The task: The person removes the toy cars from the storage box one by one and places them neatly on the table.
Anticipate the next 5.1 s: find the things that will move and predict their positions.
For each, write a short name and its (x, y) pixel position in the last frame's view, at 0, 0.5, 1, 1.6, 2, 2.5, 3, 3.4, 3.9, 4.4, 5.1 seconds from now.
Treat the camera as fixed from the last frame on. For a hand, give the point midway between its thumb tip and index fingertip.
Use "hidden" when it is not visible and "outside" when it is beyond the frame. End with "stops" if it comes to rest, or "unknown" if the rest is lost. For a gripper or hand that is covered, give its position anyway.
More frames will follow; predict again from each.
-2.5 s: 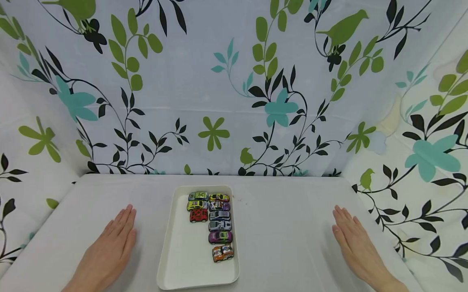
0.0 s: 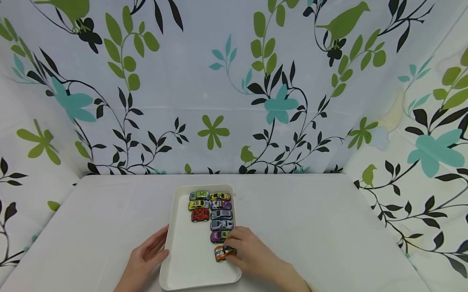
orange and white toy car: (225, 252) (224, 253) (227, 237) (249, 215) (258, 215) (260, 212) (260, 204) stops
right hand: (221, 252) (219, 253) (224, 237) (245, 216) (254, 215) (256, 211) (256, 204) (255, 201) (256, 200) (246, 207) (222, 229)

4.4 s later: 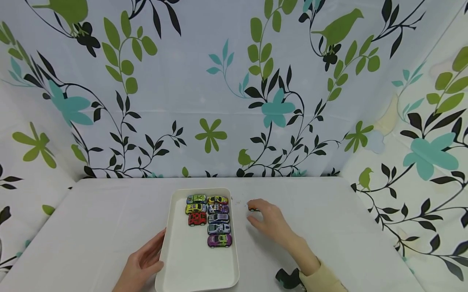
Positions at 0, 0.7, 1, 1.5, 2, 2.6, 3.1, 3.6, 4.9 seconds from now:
purple and green toy car: (219, 240) (219, 240) (219, 240) (219, 241) (219, 244) (219, 247) (220, 240) (227, 230) (249, 216)
right hand: (244, 210) (219, 233) (217, 238) (217, 240) (217, 245) (216, 247) (217, 240) (224, 232) (246, 216)

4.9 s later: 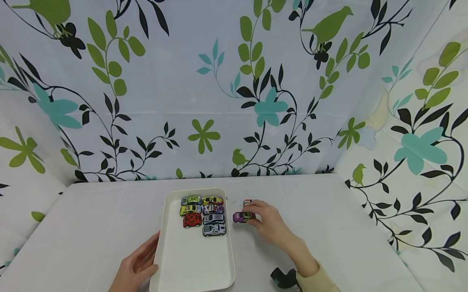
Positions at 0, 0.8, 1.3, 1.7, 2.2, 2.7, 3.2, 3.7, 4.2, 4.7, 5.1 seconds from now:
right hand: (241, 216) (247, 216) (248, 214) (248, 212) (248, 210) (249, 211) (241, 214) (234, 217) (220, 224) (209, 231) (209, 232)

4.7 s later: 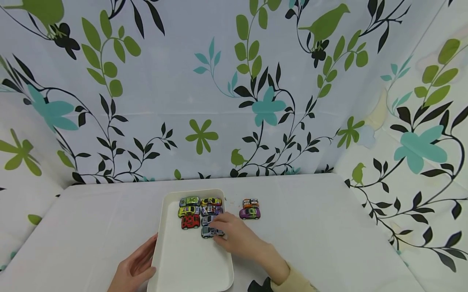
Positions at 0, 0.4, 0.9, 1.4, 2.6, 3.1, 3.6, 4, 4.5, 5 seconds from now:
pale blue toy car: (213, 231) (213, 232) (212, 239) (211, 240) (219, 232) (238, 224) (249, 220) (251, 221) stops
right hand: (207, 232) (207, 233) (208, 237) (206, 240) (216, 231) (235, 225) (246, 221) stops

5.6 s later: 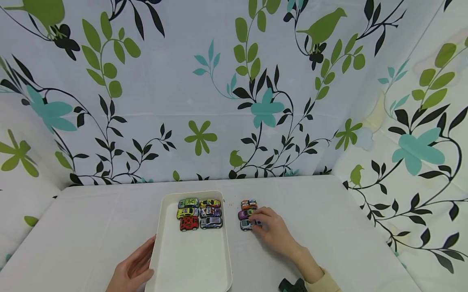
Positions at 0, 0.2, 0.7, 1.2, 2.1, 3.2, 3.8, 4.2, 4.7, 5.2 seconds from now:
silver-gray toy car: (211, 222) (211, 222) (211, 222) (210, 223) (211, 227) (216, 222) (234, 210) (248, 203) (259, 200) (267, 200)
right hand: (247, 223) (244, 220) (222, 217) (206, 221) (205, 227) (212, 222) (230, 211) (244, 204) (255, 200) (262, 199)

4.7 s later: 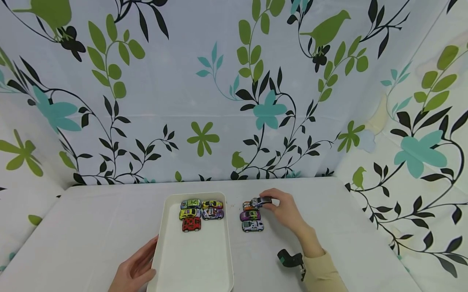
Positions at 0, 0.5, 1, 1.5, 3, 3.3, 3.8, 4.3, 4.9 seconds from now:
right hand: (257, 201) (264, 200) (265, 203) (265, 204) (250, 203) (237, 206) (212, 210) (207, 214) (207, 214)

